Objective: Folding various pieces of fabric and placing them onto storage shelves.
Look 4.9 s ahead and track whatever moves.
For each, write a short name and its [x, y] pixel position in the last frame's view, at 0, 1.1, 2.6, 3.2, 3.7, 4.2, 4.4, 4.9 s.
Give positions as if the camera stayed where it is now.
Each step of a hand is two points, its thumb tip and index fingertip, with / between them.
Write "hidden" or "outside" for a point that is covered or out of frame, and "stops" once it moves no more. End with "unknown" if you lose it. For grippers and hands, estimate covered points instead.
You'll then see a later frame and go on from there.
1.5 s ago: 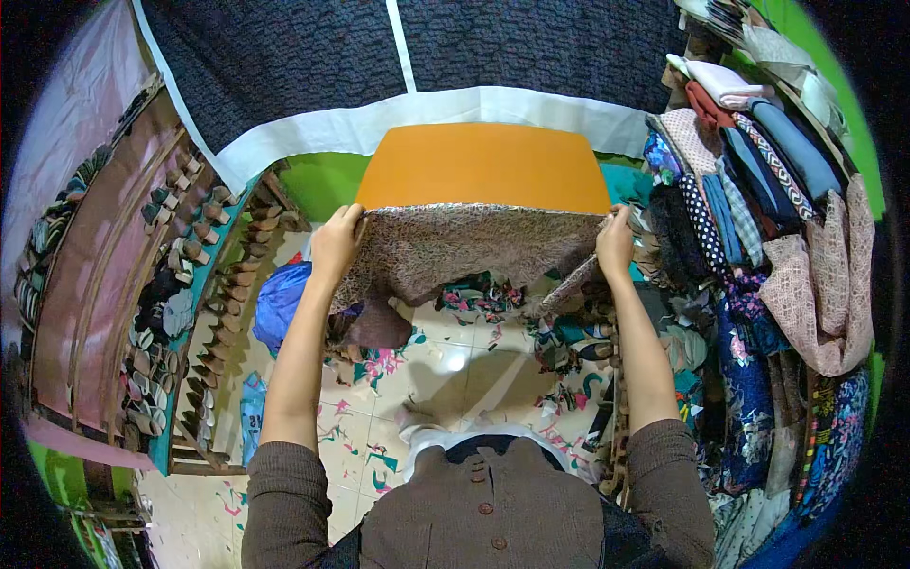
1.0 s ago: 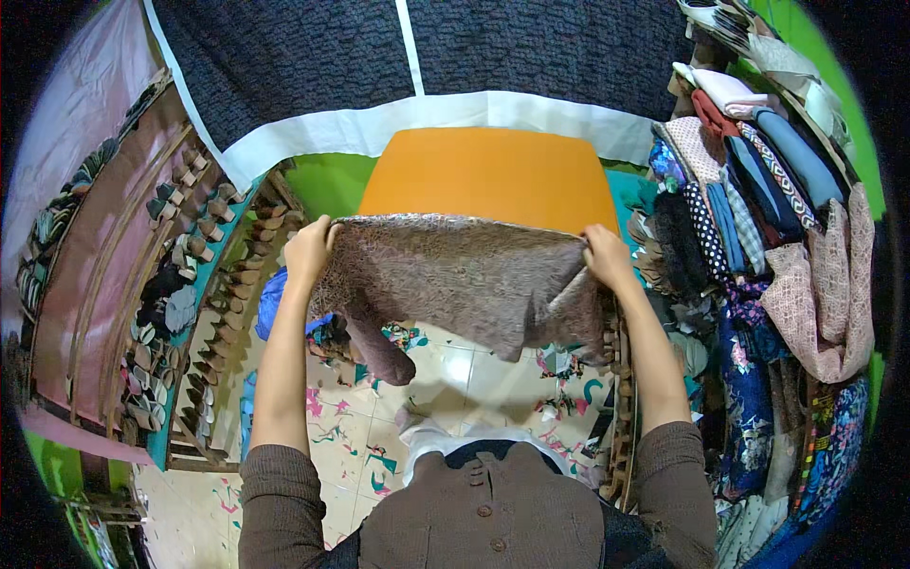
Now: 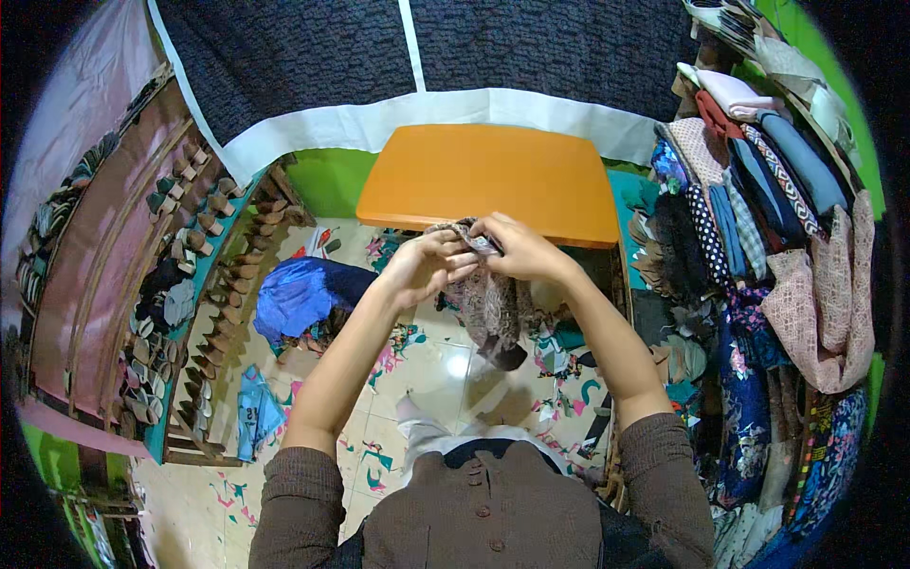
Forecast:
speckled tweed fabric: [486, 292] [483, 197] [494, 184] [507, 176] [506, 186] [515, 188] [518, 177] [524, 190]
left hand: [447, 241]/[467, 233] [426, 148]/[419, 144] [460, 200]/[455, 185] [456, 200]/[451, 184] [522, 225]/[523, 208] [530, 220]/[532, 202] [531, 187]/[543, 166] [543, 167]/[557, 161]
right hand: [484, 249]/[479, 233] [567, 181]/[562, 174] [556, 199]/[561, 197] [581, 157]/[581, 158] [549, 207]/[558, 194] [567, 218]/[575, 206] [569, 212]/[582, 201] [556, 237]/[569, 234]

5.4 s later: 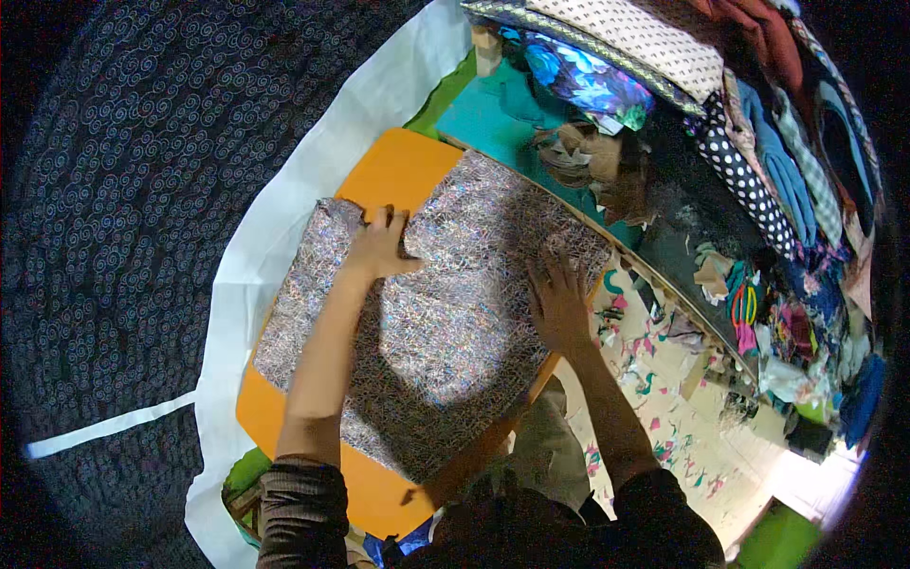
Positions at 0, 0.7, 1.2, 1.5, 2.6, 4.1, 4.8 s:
speckled tweed fabric: [427, 320] [392, 367] [395, 355] [382, 332] [309, 361] [403, 364] [401, 380]
left hand: [418, 264]/[400, 207] [350, 292]/[359, 255] [390, 292]/[366, 257] [429, 397]/[407, 370] [248, 424]/[245, 410] [405, 372]/[363, 358] [461, 402]/[445, 394]
right hand: [531, 294]/[532, 264] [477, 366]/[461, 347] [526, 309]/[534, 285] [473, 357]/[466, 331] [310, 247]/[302, 235] [419, 307]/[384, 279] [390, 296]/[387, 297]

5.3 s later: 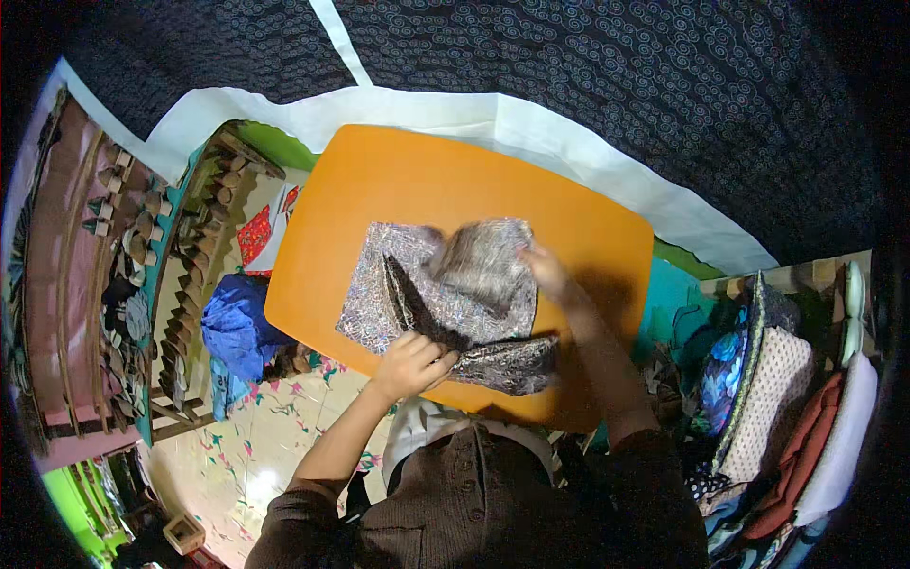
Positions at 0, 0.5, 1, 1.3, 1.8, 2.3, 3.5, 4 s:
speckled tweed fabric: [448, 302] [458, 295] [461, 290] [458, 287] [459, 279] [449, 333] [473, 305] [452, 308]
left hand: [448, 368]/[455, 355] [475, 301]/[475, 286] [443, 267]/[441, 240] [399, 261]/[391, 246] [389, 337]/[407, 290] [374, 302]/[384, 285] [491, 368]/[511, 355] [480, 396]/[503, 369]
right hand: [513, 257]/[507, 244] [534, 247]/[529, 241] [512, 284]/[513, 259] [516, 304]/[521, 278] [500, 354]/[487, 322] [536, 339]/[524, 311] [522, 340]/[546, 340] [505, 339]/[502, 339]

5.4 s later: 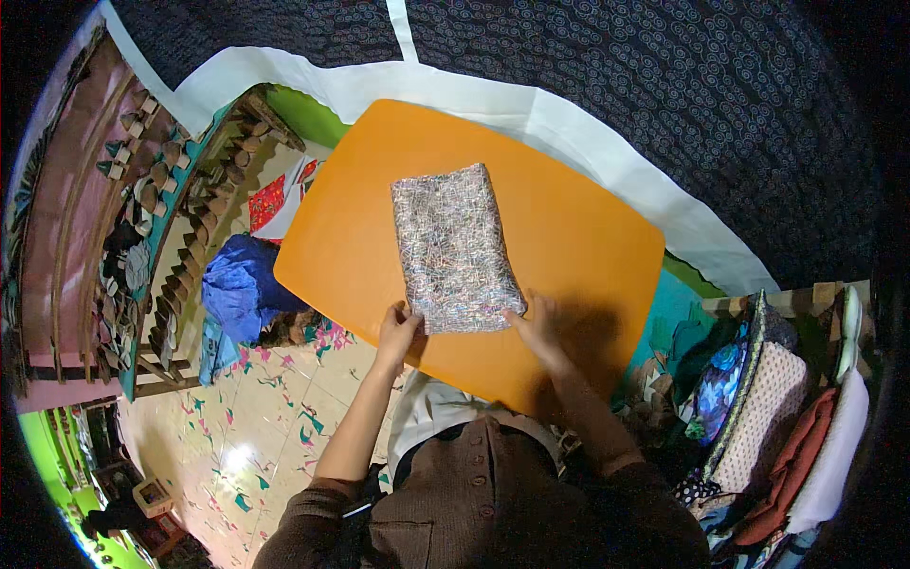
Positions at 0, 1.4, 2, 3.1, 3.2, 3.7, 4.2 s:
speckled tweed fabric: [455, 252] [452, 271] [452, 227] [471, 260] [466, 255] [451, 279] [513, 221]
left hand: [420, 312]/[412, 304] [411, 303]/[402, 281] [399, 201]/[391, 196] [418, 247]/[397, 230] [419, 249]/[394, 234] [407, 293]/[417, 268] [416, 183]/[401, 156]
right hand: [504, 310]/[524, 289] [492, 329]/[491, 305] [510, 239]/[510, 226] [515, 293]/[515, 275] [511, 288]/[513, 270] [487, 335]/[474, 312] [588, 235]/[595, 204]

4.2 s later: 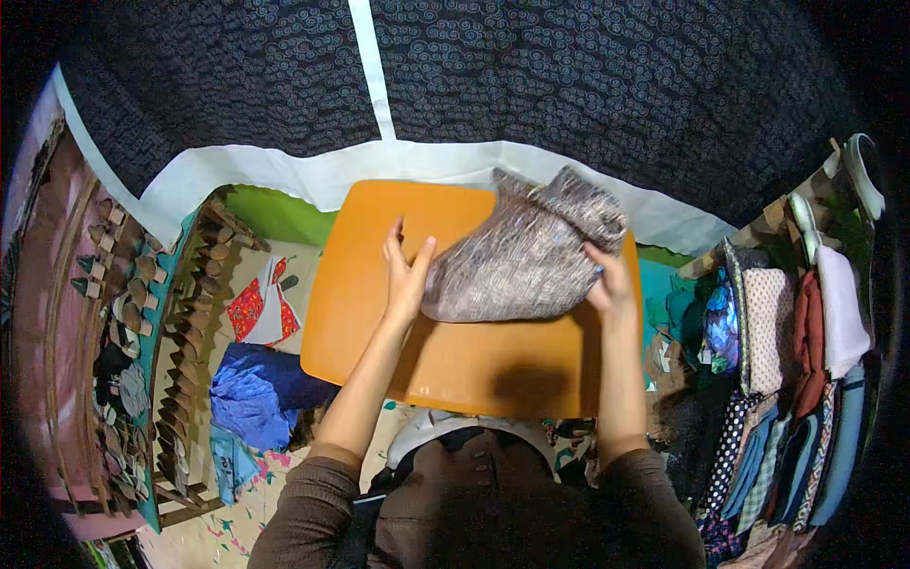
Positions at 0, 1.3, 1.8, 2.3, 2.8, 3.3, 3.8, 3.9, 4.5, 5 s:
speckled tweed fabric: [523, 259] [489, 311] [495, 309] [493, 285] [504, 193] [489, 312] [494, 319] [488, 317] [474, 317] [483, 265]
left hand: [435, 248]/[408, 229] [451, 339]/[448, 311] [475, 339]/[473, 330] [399, 255]/[405, 249] [392, 217]/[414, 185] [401, 392]/[405, 375] [460, 359]/[458, 332] [450, 338]/[449, 311] [445, 274]/[454, 230] [434, 209]/[442, 197]
right hand: [586, 250]/[582, 224] [552, 321]/[564, 297] [519, 319]/[505, 283] [555, 238]/[537, 229] [625, 224]/[593, 201] [534, 417]/[510, 392] [590, 316]/[600, 304] [595, 304]/[610, 292] [539, 242]/[560, 223] [551, 215]/[554, 200]

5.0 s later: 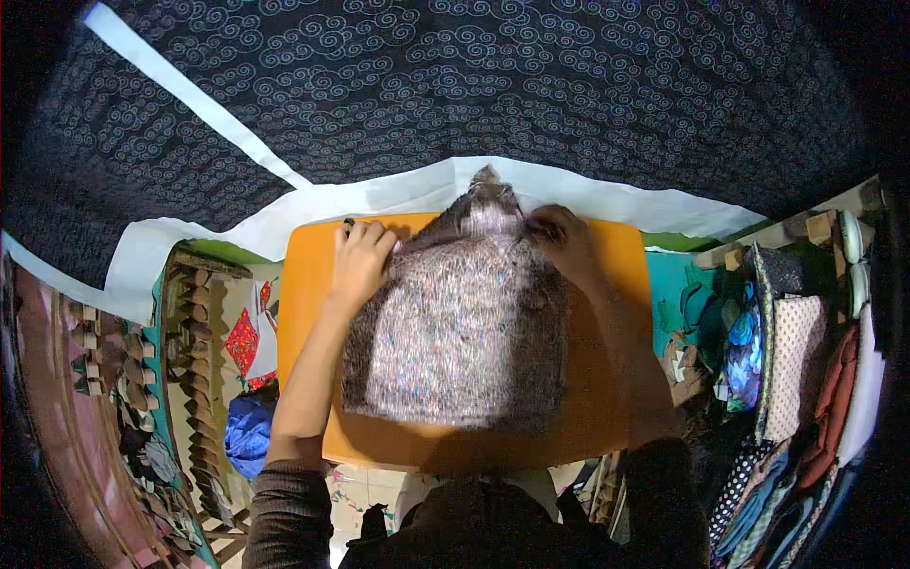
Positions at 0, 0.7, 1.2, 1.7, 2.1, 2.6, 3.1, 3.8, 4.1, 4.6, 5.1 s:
speckled tweed fabric: [455, 324] [462, 350] [459, 352] [460, 350] [462, 324] [449, 344] [451, 381] [435, 400] [437, 401] [434, 395] [452, 409]
left hand: [387, 259]/[393, 240] [408, 371]/[418, 345] [459, 344]/[460, 315] [421, 416]/[425, 373] [377, 348]/[391, 322] [427, 423]/[453, 406] [437, 433]/[442, 407] [392, 440]/[400, 433] [414, 451]/[383, 443] [428, 414]/[397, 395] [434, 423]/[410, 408]
right hand: [537, 242]/[539, 219] [535, 394]/[530, 372] [492, 337]/[497, 308] [509, 416]/[504, 380] [507, 413]/[489, 386] [547, 337]/[522, 334] [522, 379]/[507, 380] [489, 362]/[480, 366] [490, 365]/[496, 338] [463, 379]/[435, 362] [476, 386]/[441, 365]

